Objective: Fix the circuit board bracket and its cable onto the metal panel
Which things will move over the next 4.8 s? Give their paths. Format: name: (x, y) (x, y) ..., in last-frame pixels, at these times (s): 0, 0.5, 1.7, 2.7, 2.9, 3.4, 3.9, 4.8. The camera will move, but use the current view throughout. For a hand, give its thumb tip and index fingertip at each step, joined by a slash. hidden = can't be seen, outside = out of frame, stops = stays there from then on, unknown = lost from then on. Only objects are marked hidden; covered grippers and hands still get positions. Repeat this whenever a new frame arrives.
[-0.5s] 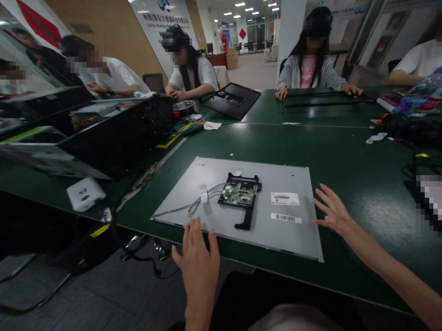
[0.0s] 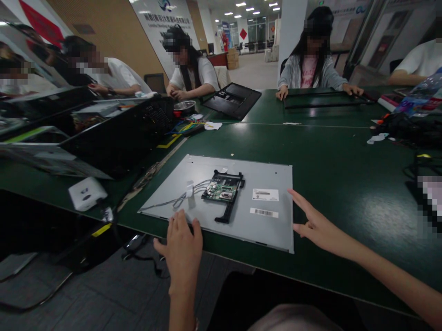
gray metal display panel: (229, 200) (222, 197) (213, 194) stops
black circuit board bracket with cable: (223, 189) (223, 189) (223, 189) (223, 189) (223, 189) (219, 181) (206, 164) (203, 165)
small gray tape piece: (224, 170) (224, 170) (224, 170) (232, 159) hidden hidden hidden hidden
left hand: (194, 221)/(185, 211) (186, 215)/(175, 207) (181, 196)/(174, 188) (214, 155)/(216, 157) (213, 162)/(213, 167) (226, 181)/(219, 168) (216, 162)/(209, 154) (201, 158)/(203, 149)
right hand: (293, 225)/(290, 189) (279, 232)/(271, 196) (265, 227)/(258, 206) (269, 226)/(260, 205) (270, 226)/(260, 205) unknown

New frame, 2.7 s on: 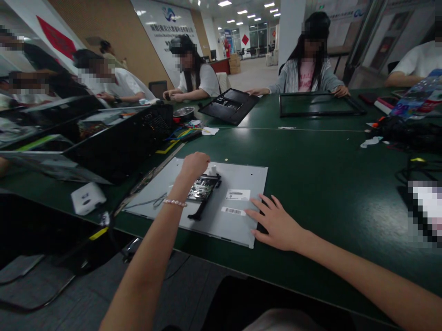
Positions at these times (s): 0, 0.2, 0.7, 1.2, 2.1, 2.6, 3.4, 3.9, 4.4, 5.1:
black circuit board bracket with cable: (203, 189) (203, 189) (203, 190) (195, 172) (194, 172) (189, 174) stops
long gray tape strip: (167, 196) (167, 196) (167, 196) (167, 196) (167, 196) (183, 172) (197, 152) (201, 159) stops
left hand: (204, 163)/(208, 165) (204, 170)/(204, 175) (216, 188)/(211, 174) (208, 169)/(202, 160) (194, 165)/(196, 156) unknown

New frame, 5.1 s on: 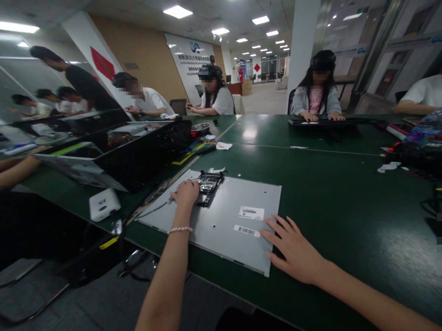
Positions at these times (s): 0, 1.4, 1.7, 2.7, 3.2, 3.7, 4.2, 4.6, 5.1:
gray metal display panel: (219, 216) (226, 222) (235, 227) (248, 235) (254, 239) (287, 252) (312, 255) (326, 255) (335, 251)
left hand: (195, 181)/(194, 183) (181, 195)/(179, 193) (177, 196)/(179, 195) (185, 198)/(188, 197) (187, 201)/(190, 198) (211, 210)/(212, 203) (225, 216)/(227, 206) (239, 220)/(239, 209) (250, 224)/(247, 210)
right hand: (268, 256)/(260, 233) (299, 224)/(294, 206) (319, 227)/(307, 213) (338, 238)/(329, 220) (361, 242)/(347, 222) (418, 251)/(394, 233) (441, 260)/(421, 247) (439, 263)/(425, 251) (413, 260)/(407, 242)

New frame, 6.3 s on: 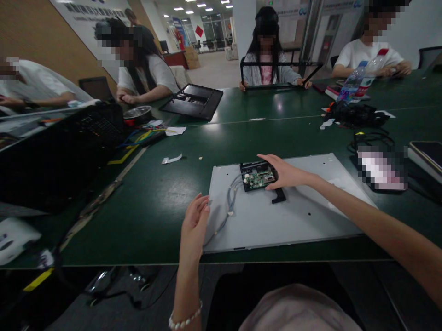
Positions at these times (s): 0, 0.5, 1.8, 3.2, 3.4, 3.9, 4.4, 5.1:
black circuit board bracket with cable: (259, 177) (281, 188) (284, 194) stops
long gray tape strip: (173, 159) (173, 159) (173, 159) (178, 158) (177, 159) (178, 158) (174, 153) (182, 156)
small gray tape piece: (165, 160) (165, 160) (165, 160) hidden (169, 164) hidden hidden (174, 168)
left hand: (210, 208)/(209, 200) (210, 208)/(209, 199) (187, 173)/(187, 167) (169, 164)/(170, 159) (164, 169)/(165, 158) (171, 167)/(175, 163) (169, 162)/(171, 161) (162, 166)/(164, 160)
right hand: (269, 190)/(258, 154) (291, 201)/(285, 161) (298, 186)/(294, 166) stops

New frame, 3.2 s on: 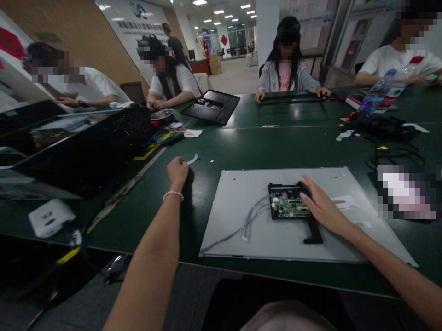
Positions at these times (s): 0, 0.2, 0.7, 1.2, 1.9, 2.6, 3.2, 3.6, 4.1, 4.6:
small gray tape piece: hidden (183, 165) hidden hidden (187, 169) (190, 169) (208, 160) (287, 174) (293, 185) (291, 184)
left hand: (184, 165)/(185, 160) (179, 169)/(181, 158) (185, 168)/(189, 164) (183, 163)/(185, 162) (177, 166)/(179, 160) (190, 169)/(188, 169) (206, 166)/(209, 163) (283, 180)/(285, 181) (289, 188)/(291, 189) (265, 168)/(269, 168)

